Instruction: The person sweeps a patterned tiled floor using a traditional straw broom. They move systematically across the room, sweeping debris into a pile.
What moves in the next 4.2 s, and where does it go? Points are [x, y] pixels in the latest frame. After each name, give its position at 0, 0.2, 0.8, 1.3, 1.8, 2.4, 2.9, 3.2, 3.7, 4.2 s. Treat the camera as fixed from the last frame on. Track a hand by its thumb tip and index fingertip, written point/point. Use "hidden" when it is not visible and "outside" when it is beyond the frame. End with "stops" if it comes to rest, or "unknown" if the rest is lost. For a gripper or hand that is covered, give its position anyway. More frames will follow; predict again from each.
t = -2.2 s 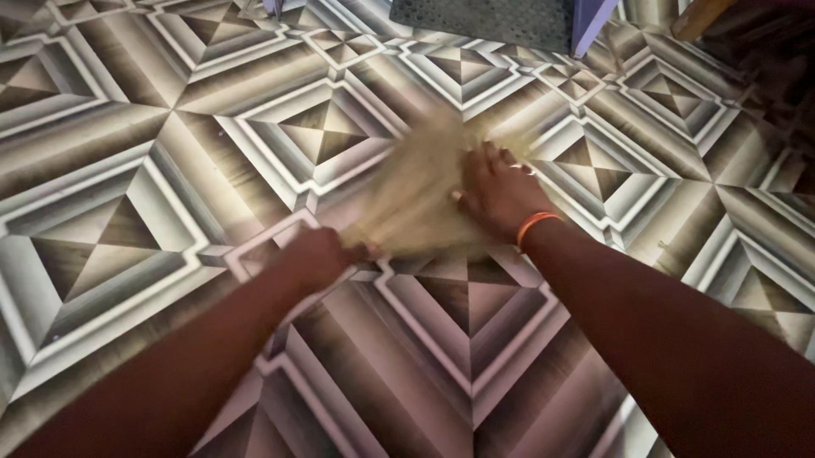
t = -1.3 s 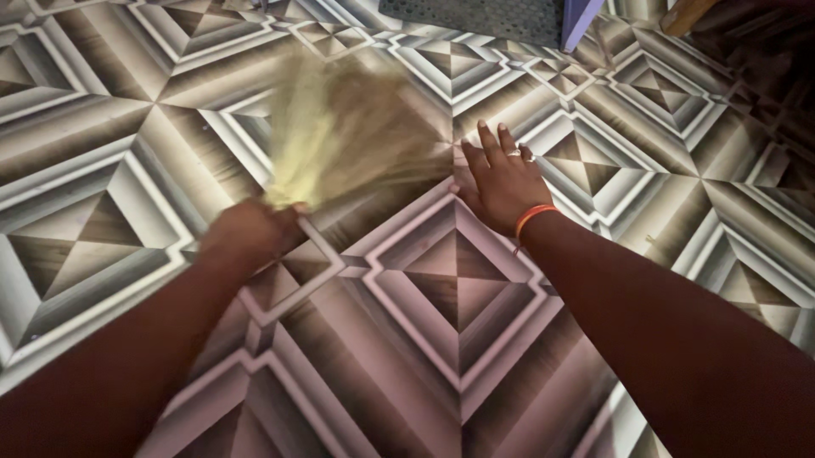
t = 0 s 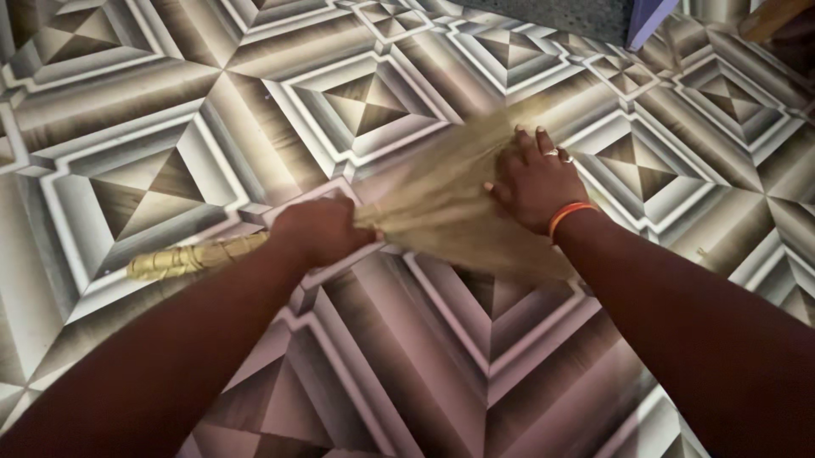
straw broom: [388, 215] [387, 221] [341, 179] [369, 225] [325, 170] [362, 178] [349, 241] [352, 305] outside outside
left hand: [380, 236]/[341, 225] [378, 240]/[343, 231] [338, 212]/[300, 226] [359, 238]/[326, 229] [325, 196]/[294, 226] [364, 205]/[335, 234] [344, 295]/[308, 306] [322, 416]/[315, 381] outside outside
right hand: [489, 187]/[505, 148] [494, 189]/[509, 153] [502, 186]/[521, 137] [494, 192]/[510, 148] [491, 195]/[507, 156] [484, 223]/[489, 184] [493, 281]/[495, 218] [520, 313]/[523, 268] outside outside

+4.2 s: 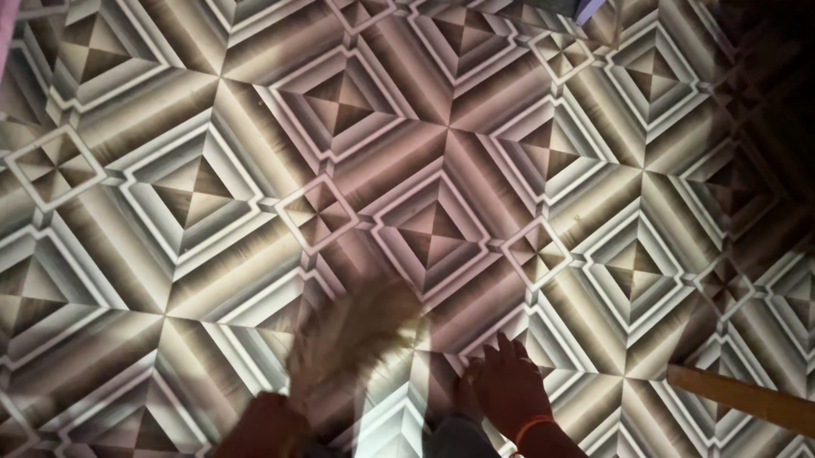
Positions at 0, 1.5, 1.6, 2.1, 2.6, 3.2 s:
straw broom: [312, 385] [530, 379] [529, 388] [334, 248] [468, 335] [337, 247]
left hand: [268, 375]/[262, 381] [474, 396]/[468, 395] [490, 401]/[484, 397] [348, 311]/[337, 308] [464, 373]/[453, 359] [332, 320]/[316, 292]
right hand: [476, 375]/[484, 358] [556, 355]/[563, 313] [549, 349]/[557, 303] [539, 297]/[549, 260] [512, 310]/[522, 274] [526, 304]/[540, 275]

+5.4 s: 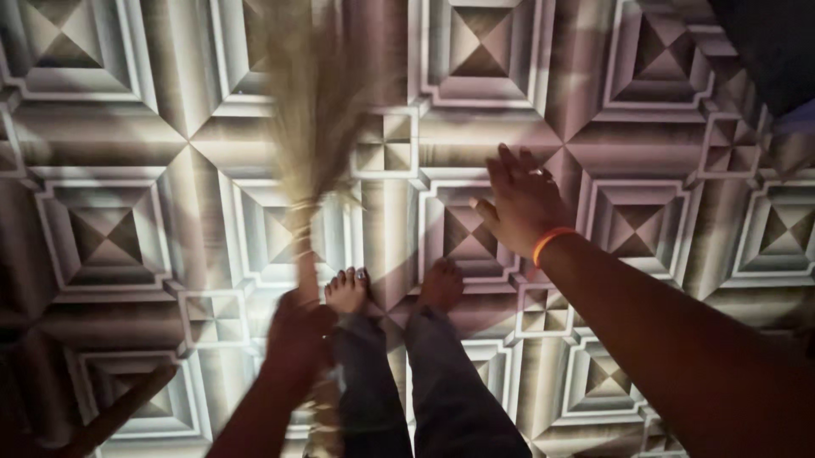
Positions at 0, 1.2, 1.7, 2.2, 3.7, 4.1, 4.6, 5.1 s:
straw broom: [303, 197] [184, 179] [299, 209] [300, 224] [270, 208] [326, 160] [220, 197] [360, 162]
left hand: [331, 335]/[332, 318] [226, 264]/[230, 272] [322, 311]/[330, 297] [330, 357]/[310, 342] [335, 289]/[331, 283] [345, 249]/[345, 233] [278, 246]/[265, 243] [360, 267]/[340, 251]
right hand: [477, 203]/[496, 159] [472, 235]/[486, 196] [494, 248]/[506, 209] [472, 236]/[480, 200] [486, 244]/[496, 217] [463, 241]/[472, 214] [479, 262]/[484, 231] [457, 261]/[460, 225]

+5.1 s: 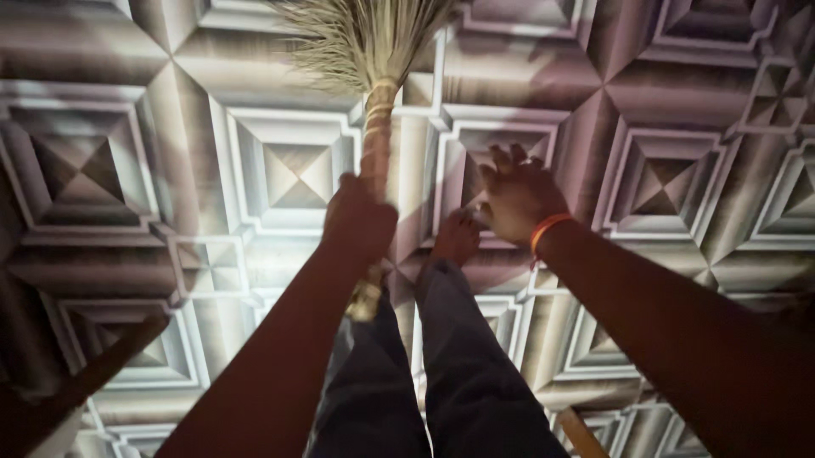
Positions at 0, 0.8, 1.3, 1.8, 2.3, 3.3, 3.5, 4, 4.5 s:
straw broom: [382, 84] [333, 124] [257, 178] [351, 178] [384, 157] [217, 326] [279, 278] [317, 244] [251, 301]
left hand: [378, 209]/[355, 191] [375, 222]/[349, 215] [312, 314]/[294, 306] [383, 295]/[386, 284] [421, 271]/[395, 270] [297, 396]/[293, 406] [353, 357]/[339, 357] [366, 372]/[349, 362] [318, 375]/[320, 382]
right hand: [485, 207]/[490, 167] [506, 209]/[511, 172] [484, 197]/[491, 159] [492, 200]/[498, 165] [488, 197]/[494, 159] [445, 208]/[451, 174] [440, 209]/[444, 173] [464, 200]/[471, 162] [482, 198]/[493, 166]

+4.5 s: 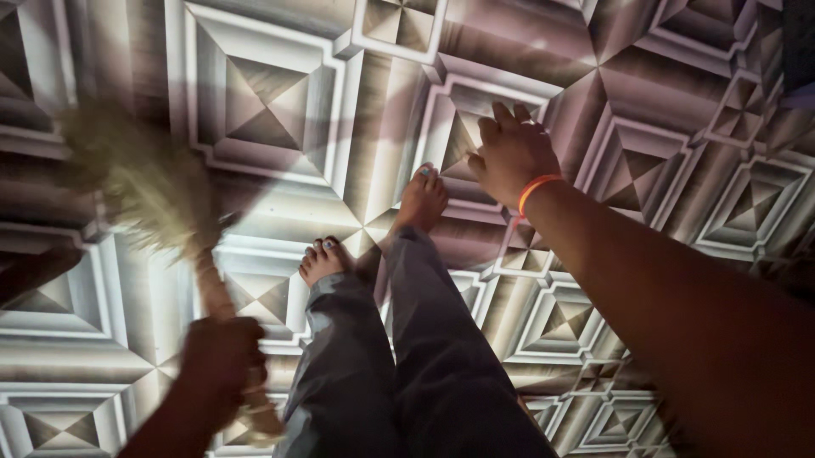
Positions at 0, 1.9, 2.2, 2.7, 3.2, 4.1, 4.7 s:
straw broom: [195, 244] hidden [266, 12] outside outside [308, 75] outside
right hand: [473, 162]/[488, 129] [516, 94]/[537, 57] [489, 71]/[514, 32] outside [516, 13]/outside [471, 110]/[486, 75] [522, 102]/[540, 64]

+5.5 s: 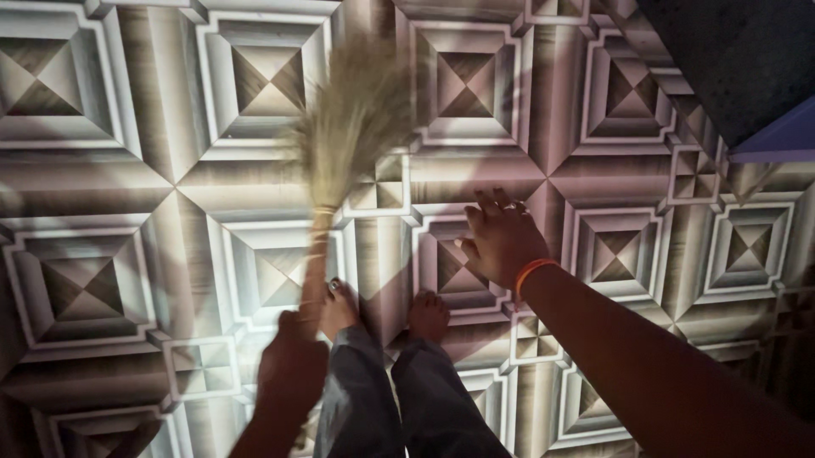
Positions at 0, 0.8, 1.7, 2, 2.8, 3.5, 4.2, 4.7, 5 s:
straw broom: [325, 206] [314, 169] [229, 326] [387, 268] [269, 339] [259, 318] [367, 275] [177, 341] [202, 335]
left hand: [312, 348]/[298, 330] [312, 269]/[294, 261] [283, 397]/[266, 390] [401, 376]/[387, 343] [305, 392]/[279, 377] [315, 406]/[288, 374] [387, 376]/[362, 330] [251, 437]/[226, 419] [251, 396]/[235, 382]
right hand: [466, 245]/[474, 213] [471, 258]/[483, 229] [478, 264]/[489, 235] [462, 264]/[471, 236] [476, 260]/[488, 237] [478, 256]/[488, 227] [486, 259]/[504, 231] [480, 253]/[498, 223] [469, 257]/[485, 228]

